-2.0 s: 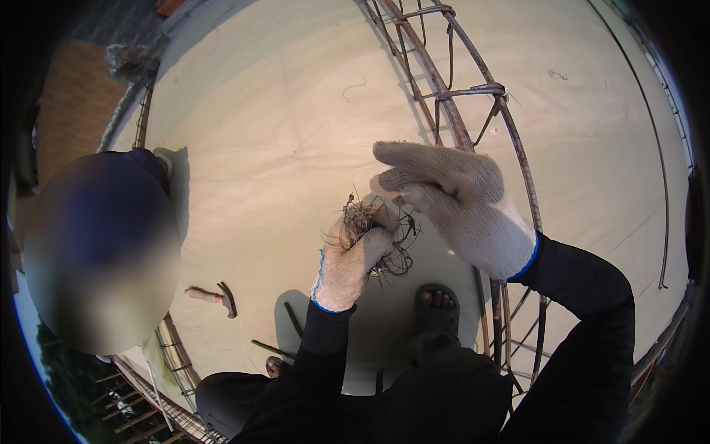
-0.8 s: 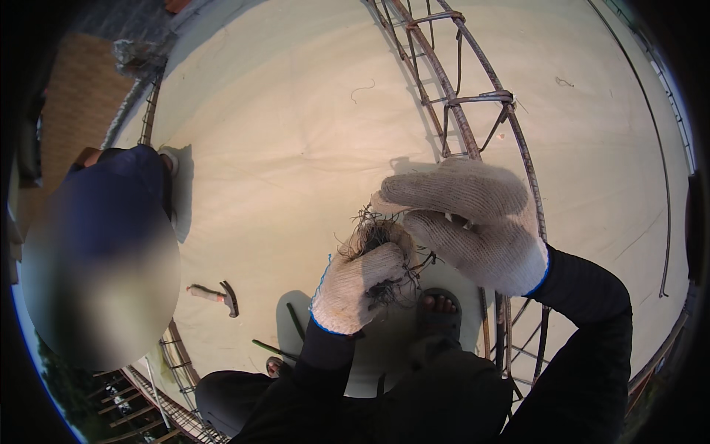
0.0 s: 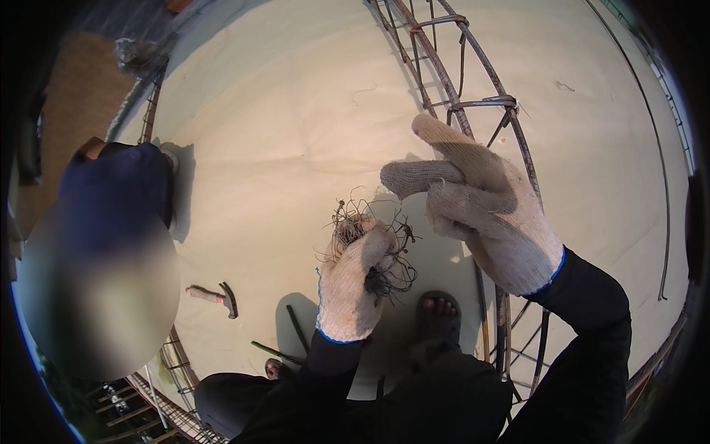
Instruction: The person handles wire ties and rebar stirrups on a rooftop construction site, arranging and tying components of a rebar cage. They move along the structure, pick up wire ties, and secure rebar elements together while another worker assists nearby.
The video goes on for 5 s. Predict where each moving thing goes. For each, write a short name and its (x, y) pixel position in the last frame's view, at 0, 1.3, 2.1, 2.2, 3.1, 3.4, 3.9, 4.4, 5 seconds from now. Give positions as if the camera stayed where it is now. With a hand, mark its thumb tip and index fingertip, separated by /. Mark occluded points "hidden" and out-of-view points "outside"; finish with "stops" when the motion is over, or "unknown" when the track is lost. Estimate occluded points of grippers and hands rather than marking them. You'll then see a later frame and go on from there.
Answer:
tangled bundle of wire ties: (372, 246) (373, 257) (391, 248) (388, 245) (376, 196) (366, 198) (378, 198) (360, 139) (301, 146)
short wire tie scrap: (524, 109) (524, 109) (524, 109) (524, 92) hidden hidden hidden hidden hidden
looped wire tie scrap: (565, 87) (565, 87) (565, 87) (565, 87) (561, 83) (552, 86) (579, 118) (388, 20) hidden
left hand: (368, 231)/(377, 236) (370, 247)/(366, 250) (389, 227)/(390, 240) (387, 223)/(387, 237) (364, 178)/(375, 184) (362, 190)/(372, 198) (370, 179)/(379, 185) (345, 115)/(358, 121) (304, 134)/(312, 133)
right hand: (438, 190)/(424, 132) (434, 194)/(411, 134) (496, 106)/(505, 97) (494, 105)/(500, 101) (561, 81)/(567, 83) (551, 89)/(554, 91) (583, 126)/(580, 119) (428, 21)/(415, 15) (297, 143)/(286, 95)

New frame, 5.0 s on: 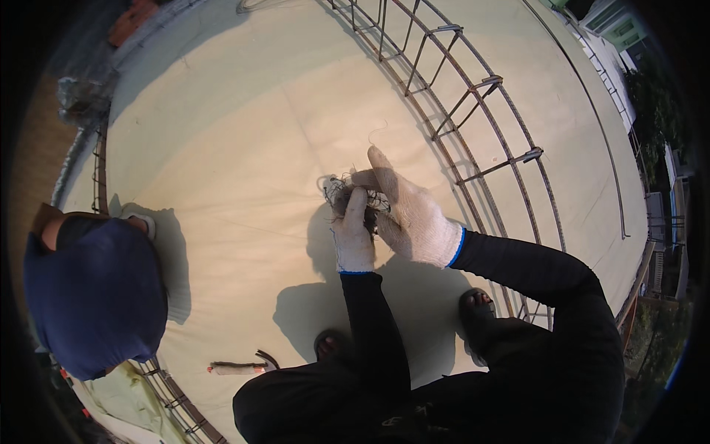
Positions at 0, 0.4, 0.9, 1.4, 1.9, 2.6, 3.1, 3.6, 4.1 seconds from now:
tangled bundle of wire ties: (355, 202) (352, 214) (317, 230) (351, 197) (392, 212) (392, 200) (376, 209) (393, 367) hidden
thin curved wire tie: (378, 131) (378, 131) (369, 142) hidden hidden hidden hidden hidden hidden
left hand: (358, 190)/(363, 187) (338, 198)/(343, 194) (303, 215)/(312, 214) (350, 195)/(367, 192) (379, 190)/(391, 193) (372, 183)/(387, 189) (361, 203)/(373, 201) (380, 364)/(395, 350) unknown
right hand: (383, 206)/(370, 157) (390, 141)/(392, 141) (370, 144)/(376, 146) (378, 220)/(375, 214) (394, 305)/(397, 297) (409, 289)/(411, 288) (419, 302)/(424, 295) (437, 358)/(449, 347) (561, 350)/(547, 357)

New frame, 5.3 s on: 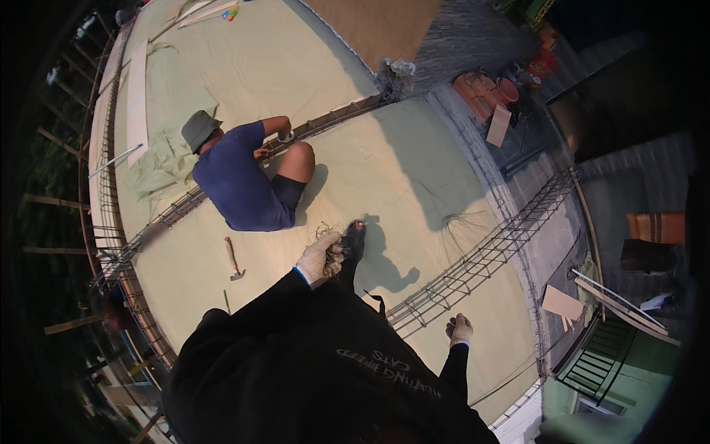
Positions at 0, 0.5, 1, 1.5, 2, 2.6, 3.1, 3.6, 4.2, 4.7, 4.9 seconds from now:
tangled bundle of wire ties: (331, 253) (396, 179) (450, 132) (476, 115) (508, 108) (544, 105) (537, 103) (506, 81) hidden hidden hidden
left hand: (334, 234)/(335, 241) (397, 162)/(399, 170) (447, 120)/(448, 126) (476, 106)/(477, 111) (508, 101)/(509, 104) (543, 98)/(543, 101) (537, 103)/(538, 105) (508, 81)/(505, 76) (487, 71)/(486, 75) (504, 63)/(497, 67) (511, 61)/(514, 66)
right hand: (459, 314)/(457, 315) (441, 300)/(436, 305) (511, 222)/(506, 224) (503, 216)/(496, 220) (512, 216)/(509, 217) (549, 142)/(548, 153) (544, 129)/(550, 139) (550, 128)/(554, 136) stops

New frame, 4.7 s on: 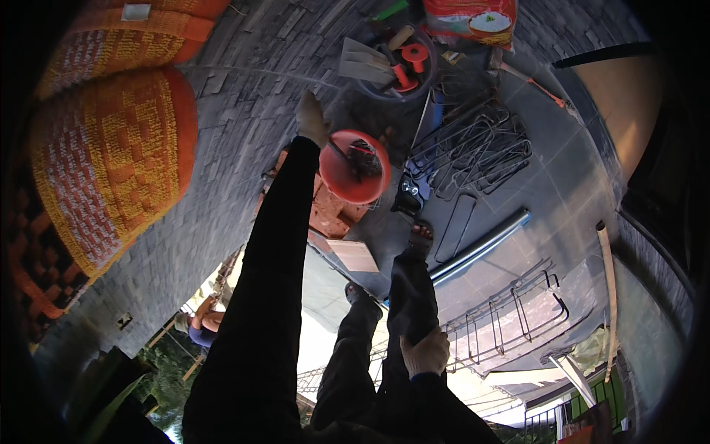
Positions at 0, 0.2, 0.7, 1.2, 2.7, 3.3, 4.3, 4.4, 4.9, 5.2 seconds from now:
left hand: (307, 91)/(318, 91) (280, 129)/(317, 102) (332, 306)/(334, 292) (235, 370)/(246, 347) (354, 366)/(365, 357) (374, 383)/(382, 373) (346, 365)/(355, 360) (324, 365)/(333, 359) (277, 337)/(283, 332) (280, 313)/(285, 308)
right hand: (406, 335)/(435, 332) (406, 335)/(436, 330) (370, 329)/(375, 322) (283, 369)/(289, 364) (309, 253)/(322, 247) (287, 293)/(299, 290) (254, 291)/(261, 288) (241, 293)/(246, 289) (260, 299)/(267, 291) (287, 283)/(295, 276)

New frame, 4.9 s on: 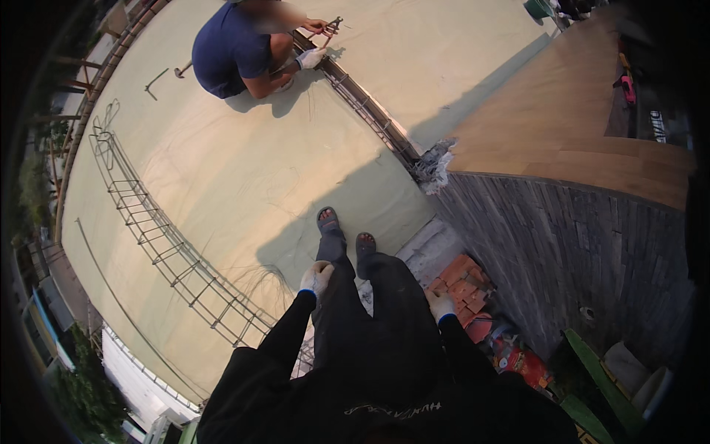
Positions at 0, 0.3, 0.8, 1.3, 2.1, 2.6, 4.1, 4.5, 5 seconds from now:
small clump of dark wire scraps: hidden hidden (340, 184) (340, 184) (403, 201) (398, 198) (395, 218) stops
left hand: (329, 266)/(327, 265) (356, 258)/(355, 258) (376, 230)/(386, 228) (369, 225)/(376, 224) (372, 223)/(375, 225) stops
right hand: (428, 292)/(429, 293) (401, 277)/(404, 281) (378, 168)/(384, 166) (346, 197)/(349, 192) (404, 205)/(407, 205) (398, 202)/(401, 205) (393, 234)/(406, 234) (391, 218)/(406, 208) (392, 217)/(398, 216)

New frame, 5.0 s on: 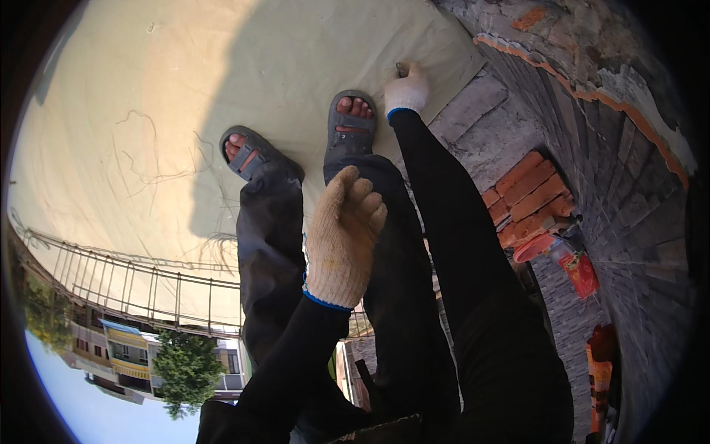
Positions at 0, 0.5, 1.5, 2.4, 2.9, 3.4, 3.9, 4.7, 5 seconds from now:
small clump of dark wire scraps: (402, 71) (440, 96) (398, 90) hidden hidden hidden hidden hidden hidden
thin bent wire scrap: hidden (396, 95) (396, 95) (396, 95) (396, 95) (396, 95) (396, 95) (386, 95) (465, 180)
left hand: (340, 177)/(355, 170) (338, 178)/(355, 171) (320, 181)/(340, 171) (318, 181)/(333, 177) (311, 185)/(327, 177) (315, 188)/(332, 177) (313, 190)/(333, 178) (310, 182)/(333, 172) (299, 177)/(321, 163)
right hand: (392, 71)/(403, 64) (434, 94)/(443, 89) (385, 92)/(393, 95) (561, 302)/(565, 301) (520, 255)/(520, 257) (413, 130)/(436, 112) (385, 100)/(403, 90) (385, 95)/(391, 100) (463, 175)/(468, 177)

